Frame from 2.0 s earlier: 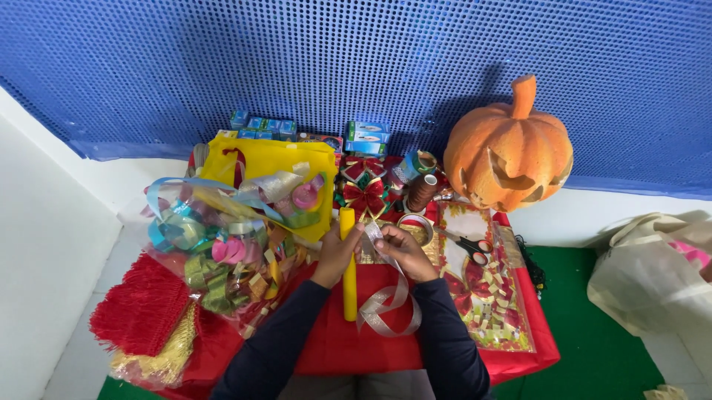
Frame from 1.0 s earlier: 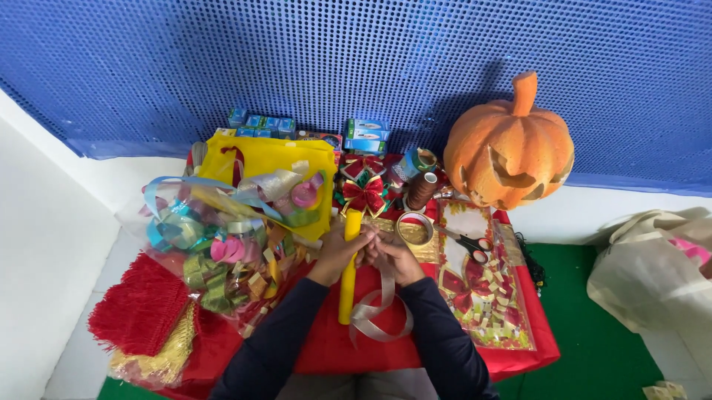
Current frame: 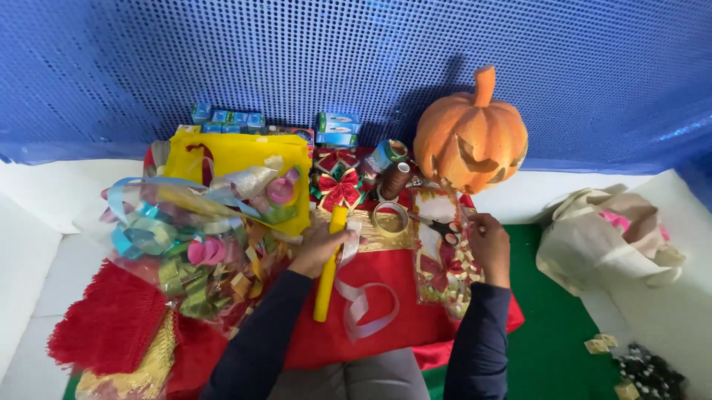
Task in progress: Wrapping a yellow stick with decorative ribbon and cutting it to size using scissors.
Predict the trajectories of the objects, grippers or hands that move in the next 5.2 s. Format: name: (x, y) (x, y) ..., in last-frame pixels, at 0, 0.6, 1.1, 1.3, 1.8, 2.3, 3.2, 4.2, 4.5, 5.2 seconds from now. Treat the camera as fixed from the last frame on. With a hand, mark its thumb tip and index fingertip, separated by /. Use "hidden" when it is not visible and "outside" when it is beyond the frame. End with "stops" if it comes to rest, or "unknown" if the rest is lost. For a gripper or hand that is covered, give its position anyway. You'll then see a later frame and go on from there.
yellow stick: (329, 264) (304, 274) (314, 270) (317, 270) (309, 254) (312, 247) (316, 253) (316, 253) (316, 252) (331, 256)
sheer pale pink ribbon: (364, 300) (364, 307) (366, 312) (371, 310) (338, 318) (339, 316) (338, 317) (338, 319) (339, 319) (349, 308)
black-handled scissors: (441, 228) (437, 226) (448, 231) (417, 243) (373, 267) (375, 270) (376, 283) (376, 285) (377, 284) (407, 259)
left hand: (360, 231)/(349, 235) (365, 246)/(353, 242) (358, 242)/(348, 239) (360, 238)/(352, 234) (359, 239)/(348, 248) (357, 238)/(341, 247) (359, 256)/(348, 256) (360, 256)/(348, 257) (358, 255)/(351, 254) (364, 253)/(363, 251)
right hand: (474, 228)/(470, 220) (447, 234)/(445, 221) (454, 252)/(462, 237) (417, 254)/(417, 236) (382, 296)/(368, 284) (385, 301)/(370, 290) (388, 314)/(375, 306) (384, 315)/(377, 308) (381, 311)/(378, 307) (394, 282)/(390, 269)

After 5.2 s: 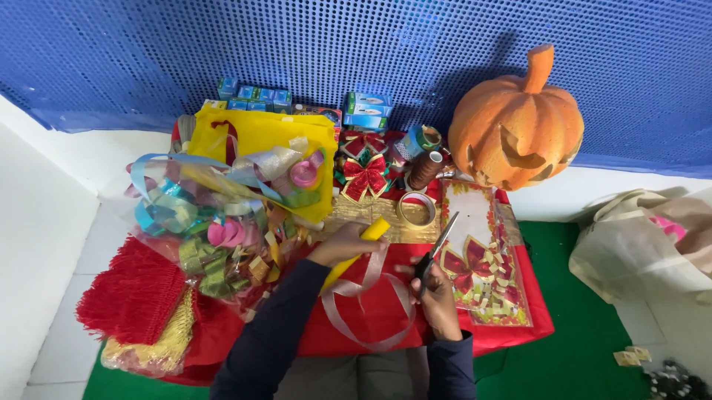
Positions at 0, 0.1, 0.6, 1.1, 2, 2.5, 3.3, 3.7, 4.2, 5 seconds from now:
yellow stick: (348, 259) (352, 263) (357, 224) (357, 220) (350, 218) stops
sheer pale pink ribbon: (365, 300) (364, 300) (379, 312) (379, 310) (367, 308) (361, 304) stops
black-handled scissors: (431, 256) (427, 253) (439, 258) (444, 259) (430, 257) (407, 268) (399, 274) stops
left hand: (385, 245)/(384, 242) (392, 251)/(385, 253) (371, 233)/(366, 223) (350, 228)/(353, 213) (395, 242)/(378, 251) (394, 239)/(387, 243) (391, 239)/(380, 245) (392, 239)/(386, 243) stops
right hand: (414, 278)/(411, 263) (408, 273)/(412, 258) (408, 270)/(419, 263) (413, 270)/(423, 264) (402, 274)/(409, 264) (404, 294)/(391, 285) (398, 303)/(391, 295) stops

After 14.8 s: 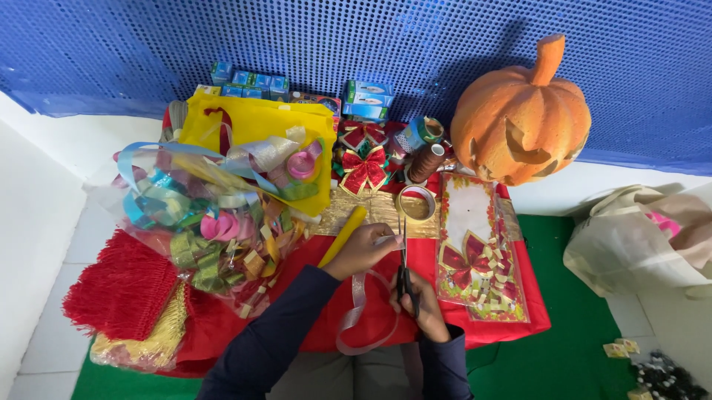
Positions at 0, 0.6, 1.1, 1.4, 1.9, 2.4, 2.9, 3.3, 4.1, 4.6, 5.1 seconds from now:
left hand: (401, 237)/(398, 246) (398, 235)/(399, 242) (400, 238)/(398, 242) (398, 237)/(398, 240) (398, 237)/(399, 238) (398, 236)/(397, 239) (397, 235)/(395, 239) (396, 237)/(391, 242) (387, 232)/(386, 238) (394, 234)/(389, 239) (397, 240)/(394, 244)

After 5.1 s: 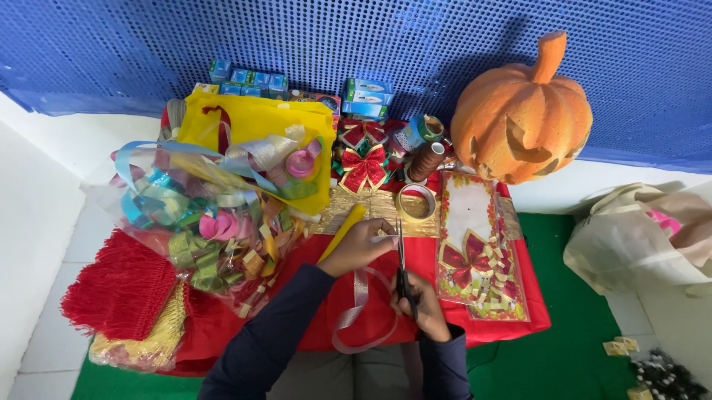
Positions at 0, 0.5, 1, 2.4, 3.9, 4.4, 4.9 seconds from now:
sheer pale pink ribbon: (362, 301) (360, 302) (361, 302) (364, 304) (361, 299) (397, 304) (407, 294)
black-handled scissors: (403, 267) (403, 267) (402, 267) (401, 267) (403, 263) (473, 253) (493, 235)
left hand: (397, 239)/(394, 243) (397, 243)/(395, 245) (396, 243)/(394, 244) (398, 235)/(393, 239) (387, 224)/(384, 227) (370, 208)/(372, 213) (363, 201)/(362, 205)
right hand: (401, 300)/(393, 292) (401, 299)/(393, 292) (399, 298)/(392, 292) (395, 299)/(391, 291) (392, 287)/(391, 280) (466, 281)/(475, 259) (479, 252)/(492, 247)

